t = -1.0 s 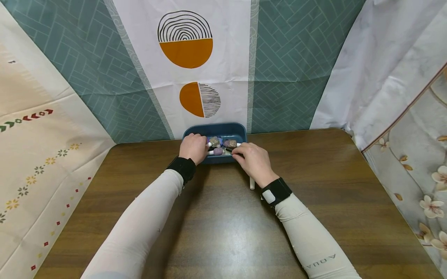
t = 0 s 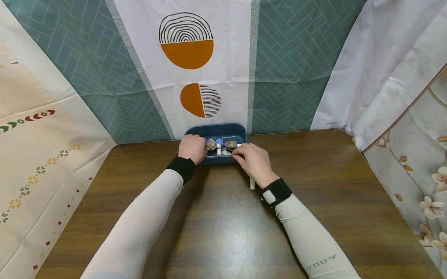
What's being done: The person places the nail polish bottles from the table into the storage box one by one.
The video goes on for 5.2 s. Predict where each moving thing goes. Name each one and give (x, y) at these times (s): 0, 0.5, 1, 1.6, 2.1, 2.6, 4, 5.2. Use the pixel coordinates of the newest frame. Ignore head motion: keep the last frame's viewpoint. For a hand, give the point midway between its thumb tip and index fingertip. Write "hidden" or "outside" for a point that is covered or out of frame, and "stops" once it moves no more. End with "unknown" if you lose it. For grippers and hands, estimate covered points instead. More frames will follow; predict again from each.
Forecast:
left hand: (202, 147) (202, 148) (207, 150) (211, 157) (212, 162) (204, 160) (195, 158) (195, 158)
right hand: (231, 156) (231, 156) (231, 156) (231, 155) (231, 156) (231, 156) (231, 157) (245, 170)

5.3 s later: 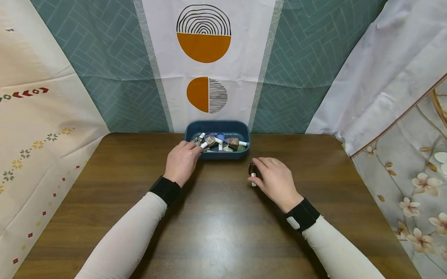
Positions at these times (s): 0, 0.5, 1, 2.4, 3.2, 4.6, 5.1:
dark red nail polish bottle with white cap: (253, 173) (253, 173) (253, 173) (252, 172) (251, 173) (238, 163) (235, 156)
right hand: (249, 170) (254, 184) (252, 187) (259, 182) (261, 179) (249, 167) (245, 159)

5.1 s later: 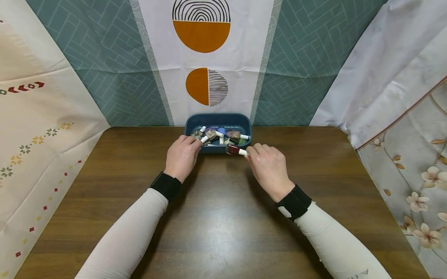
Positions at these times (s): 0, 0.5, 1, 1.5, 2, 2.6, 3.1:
dark red nail polish bottle with white cap: (236, 150) (233, 143) (231, 136) (227, 138) (224, 139) stops
right hand: (247, 153) (244, 145) (240, 138) (235, 139) (232, 139) (231, 138) (228, 140)

